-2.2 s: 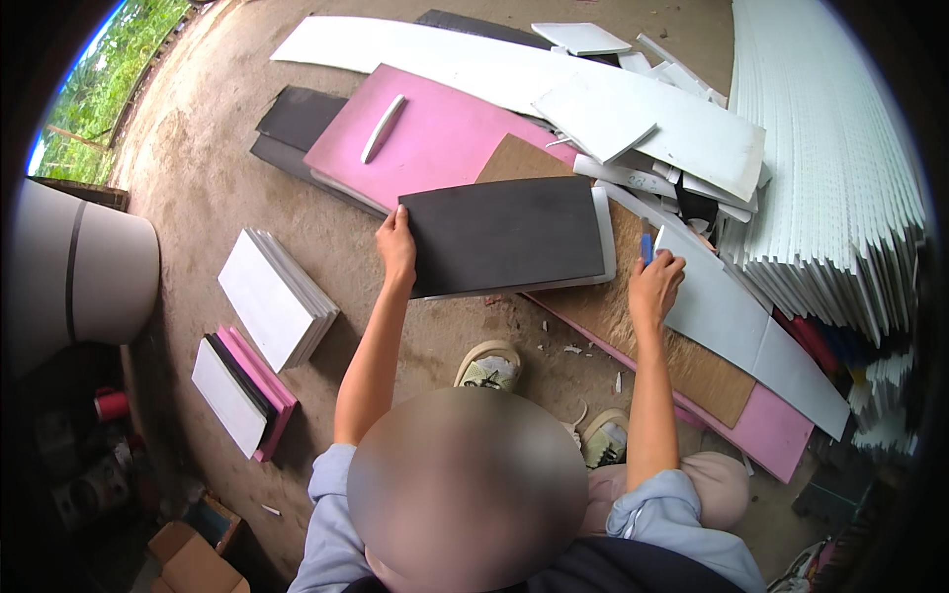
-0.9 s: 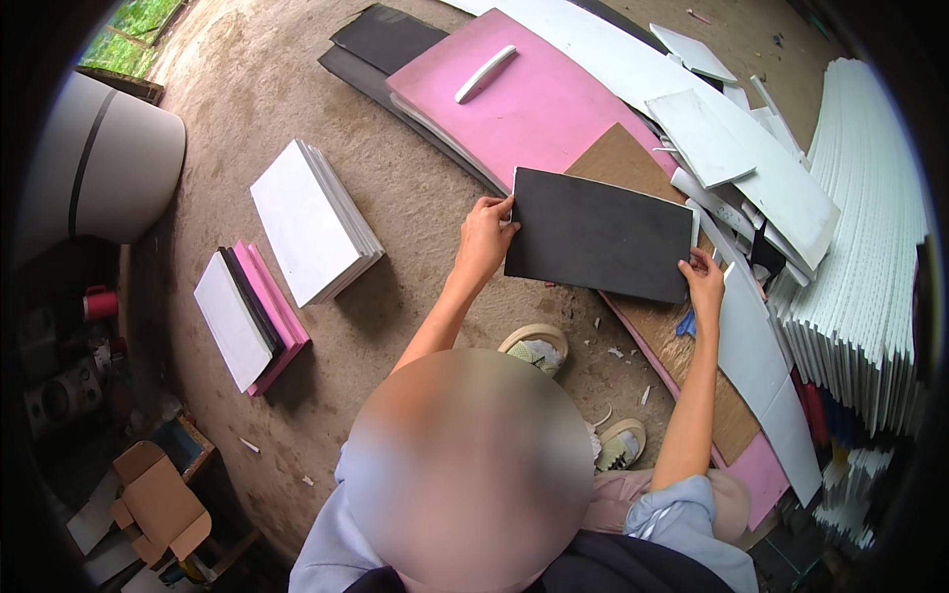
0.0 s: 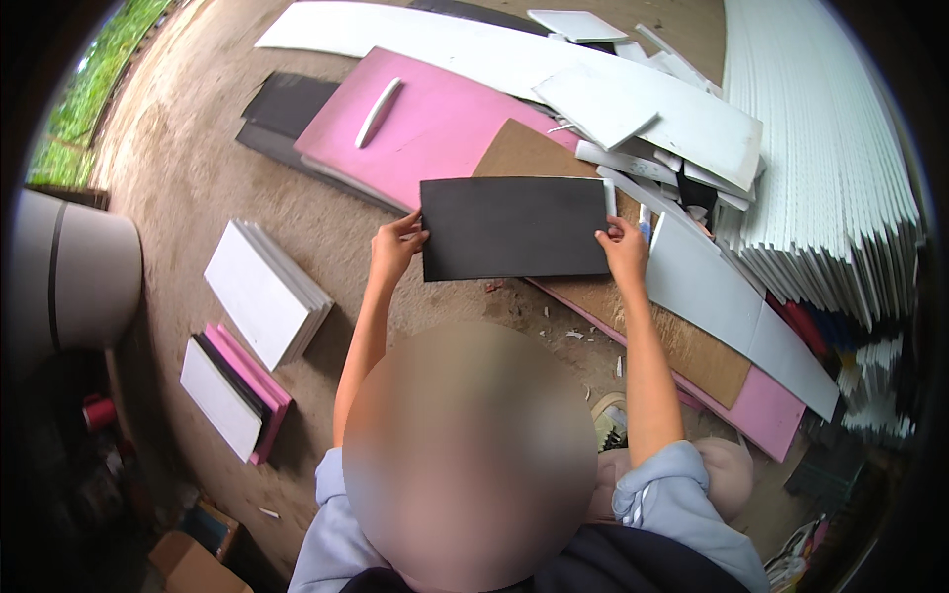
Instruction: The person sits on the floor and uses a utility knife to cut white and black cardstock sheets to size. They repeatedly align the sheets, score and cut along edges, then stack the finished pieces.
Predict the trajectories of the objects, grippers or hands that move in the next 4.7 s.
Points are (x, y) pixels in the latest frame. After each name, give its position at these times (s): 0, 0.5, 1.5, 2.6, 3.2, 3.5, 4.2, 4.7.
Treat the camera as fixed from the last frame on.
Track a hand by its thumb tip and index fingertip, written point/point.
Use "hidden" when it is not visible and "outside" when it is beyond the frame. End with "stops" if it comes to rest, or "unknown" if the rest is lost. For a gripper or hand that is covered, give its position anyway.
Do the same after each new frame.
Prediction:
blue utility knife: (645, 230) (645, 230) (644, 241) (613, 199) (614, 310) (643, 258) (621, 260) (626, 249)
white rectangular sheet: (609, 199) (632, 184) (649, 209) stops
left hand: (426, 237)/(418, 211) (583, 200)/(580, 178) stops
right hand: (598, 234)/(610, 219) (595, 243)/(606, 228) (635, 268)/(652, 247) (603, 207)/(611, 206) (607, 325)/(612, 319) (633, 269)/(638, 273) (602, 205)/(606, 206) (601, 306)/(608, 302)

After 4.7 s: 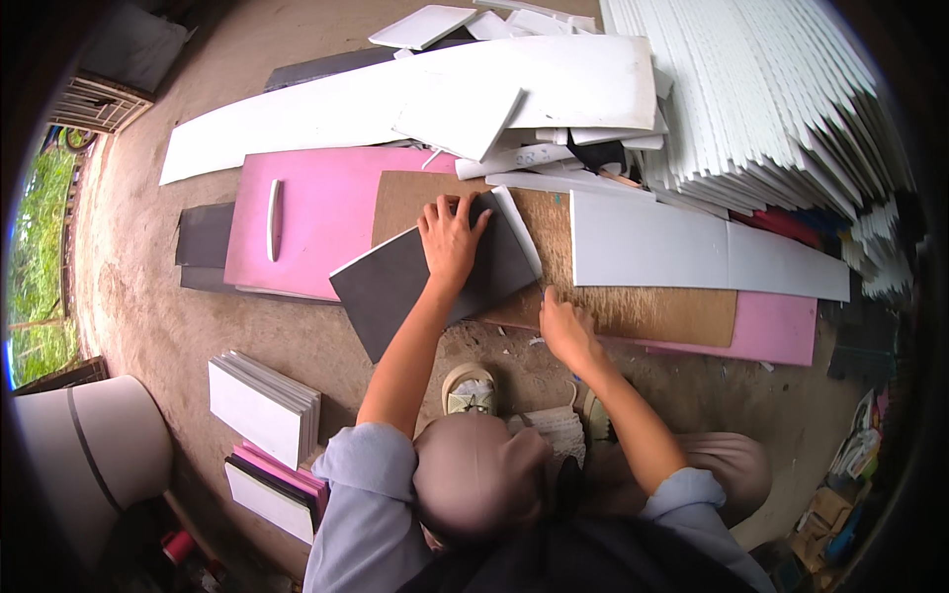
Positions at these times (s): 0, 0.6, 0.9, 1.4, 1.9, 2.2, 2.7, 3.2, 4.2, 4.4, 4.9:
black rectangular template sheet: (423, 274) (430, 271) (408, 268) (357, 229) (349, 231) stops
blue utility knife: (541, 247) (545, 229) (532, 229) (690, 179) (634, 216) (582, 272) (574, 260) (549, 267) (541, 273) (538, 263) (538, 338)
white rectangular sheet: (519, 231) (519, 231) (490, 240) (591, 310) (442, 460) (403, 412) (414, 385) (417, 391) (412, 400) (413, 399) (411, 385)
left hand: (485, 214)/(473, 194) (501, 306)/(480, 257) (470, 294)/(458, 252) (411, 222)/(382, 185) (425, 256)/(362, 205) (445, 270)/(422, 250) (506, 242)/(495, 224) (504, 238)/(500, 220) (508, 253)/(510, 232) (513, 258)/(516, 241) (500, 253)/(500, 236)
right hand: (545, 308)/(553, 298) (532, 236)/(548, 226) (508, 239)/(522, 229) (657, 188)/(674, 164) (590, 206)/(605, 181) (571, 240)/(562, 242) (558, 262)/(561, 248) (540, 270)/(555, 251) (536, 277)/(549, 267) (534, 269)/(543, 261) (507, 276)/(521, 255)

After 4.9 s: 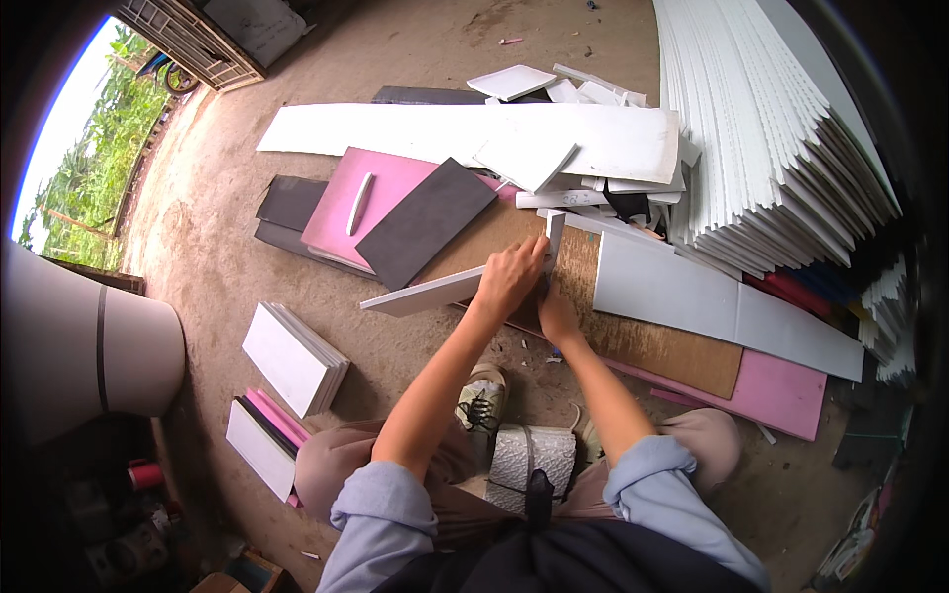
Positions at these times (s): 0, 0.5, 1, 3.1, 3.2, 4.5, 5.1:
blue utility knife: (553, 350) (633, 291) (638, 157) (569, 267) (569, 267) (569, 267) (545, 261)
white rectangular sheet: (449, 289) (520, 254) (506, 237) (337, 296) (320, 310) (279, 358) (279, 358)
thin white offcut: (555, 237) (574, 265) hidden hidden hidden hidden hidden
left hand: (534, 260)/(537, 246) (498, 203)/(493, 192) (396, 155)/(414, 152) (348, 360)/(328, 350) (340, 373)/(320, 365) (301, 323)/(301, 313) (458, 292)/(461, 288)
right hand: (538, 295)/(554, 282) (604, 279)/(608, 290) (595, 172)/(613, 154) (394, 308)/(398, 294) (375, 313)/(380, 299) (410, 283)/(408, 275) (555, 284)/(564, 266)

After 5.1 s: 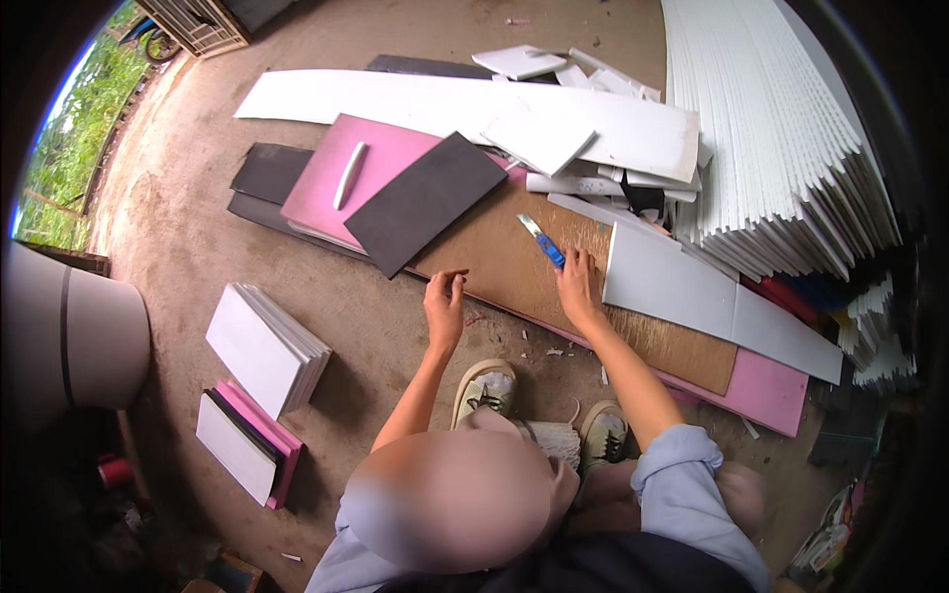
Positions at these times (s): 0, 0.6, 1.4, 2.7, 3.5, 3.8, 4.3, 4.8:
black rectangular template sheet: (426, 202) (426, 202) (426, 202) (500, 262) (519, 262) stops
blue utility knife: (549, 248) (708, 324) (585, 264) (662, 303) stops
long white sheet strip: (724, 305) (718, 299) (610, 291) (649, 294) stops
left hand: (457, 277)/(460, 272) (615, 258)/(603, 231) (435, 248)/(428, 239) (437, 299)/(412, 266) (443, 309)/(439, 266) (440, 307)/(436, 268) (437, 308)/(434, 269) (437, 300)/(436, 262)
right hand: (557, 272)/(567, 253) (699, 332)/(708, 329) (579, 274)/(588, 264) (588, 279)/(601, 262) (596, 287)/(609, 270) (595, 290)/(605, 272) stops

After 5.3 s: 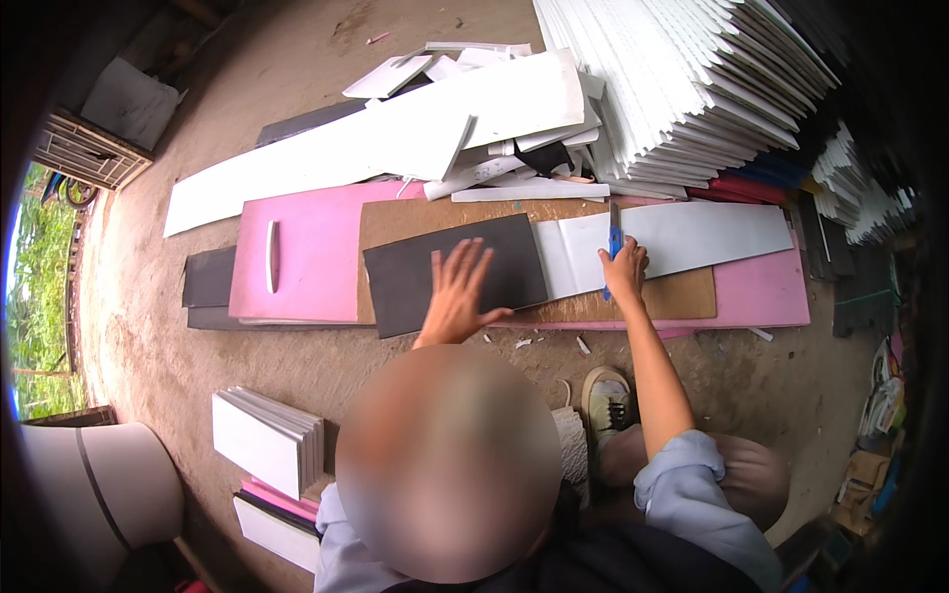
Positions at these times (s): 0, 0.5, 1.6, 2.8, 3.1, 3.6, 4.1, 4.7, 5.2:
black rectangular template sheet: (452, 273) (459, 271) (453, 271) (462, 271) (460, 269) (460, 279) (463, 273) (351, 216) (342, 230)
blue utility knife: (614, 245) (599, 249) (563, 291) (560, 256) (555, 297) (574, 354) (590, 326) (548, 231) (586, 240)
long white sheet strip: (593, 252) (593, 252) (593, 252) (593, 252) (593, 252) (593, 252) (593, 252) (593, 252) (567, 265)
left hand: (506, 313)/(484, 247) (529, 312)/(522, 245) (534, 310)/(527, 244) (533, 311)/(522, 244) (535, 315)/(525, 246) (534, 308)/(522, 244) (552, 305)/(538, 244) (389, 265)/(397, 240) (511, 277)/(499, 224)
right hand: (602, 253)/(628, 240) (593, 251)/(594, 256) (535, 238)/(546, 232) (559, 275)/(567, 266) (533, 245)/(541, 242) (549, 303)/(554, 297) (572, 296)/(576, 300) (549, 238)/(558, 241) (582, 245)/(589, 250)

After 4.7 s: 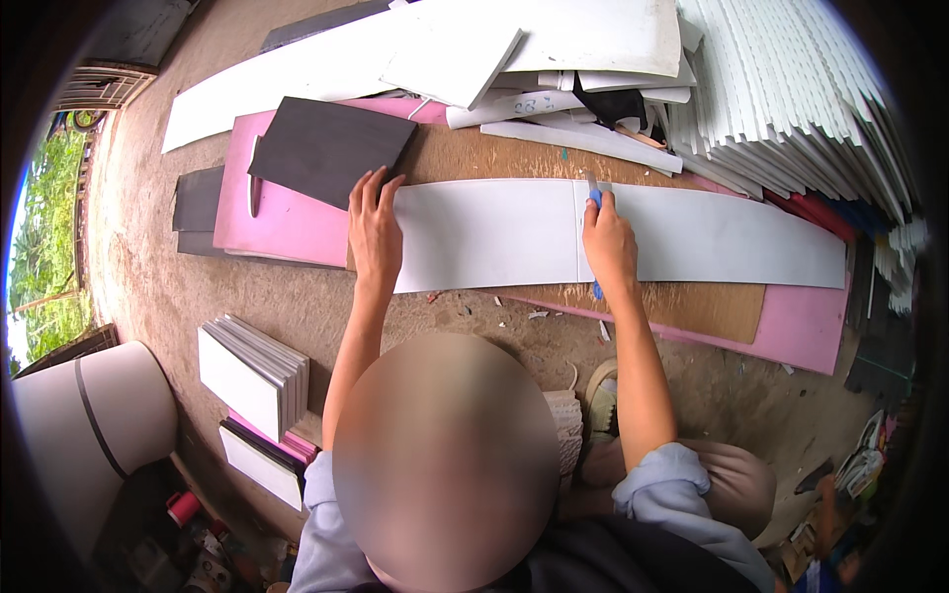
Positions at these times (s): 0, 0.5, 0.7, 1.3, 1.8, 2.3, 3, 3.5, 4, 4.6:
black rectangular template sheet: (332, 153) (317, 173) stops
blue utility knife: (596, 203) (640, 226) (650, 236) (680, 257) (631, 303) (629, 303) (584, 303) (574, 199) (586, 240) (586, 240)
long white sheet strip: (578, 231) (607, 235) (613, 238) (648, 243) (659, 250) (655, 249) (737, 277) stops
white rectangular sheet: hidden hidden hidden hidden hidden hidden (451, 224) (350, 132) (325, 194) (218, 315)
left hand: (386, 207)/(399, 176) (536, 238)/(532, 171) (537, 247)/(524, 183) (556, 240)/(561, 209) (551, 247)/(555, 223) (554, 248)/(557, 226) (553, 245)/(555, 226) (228, 154)/(210, 150) (366, 273)/(342, 254) (274, 398)/(253, 371)
right hand: (593, 203)/(602, 206) (630, 221)/(636, 227) (634, 234)/(641, 238) (663, 234)/(668, 219) (618, 278)/(629, 275) (617, 282)/(628, 279) (580, 296)/(586, 289) (577, 205)/(588, 187) (354, 244)/(364, 211) (287, 319)/(287, 271)

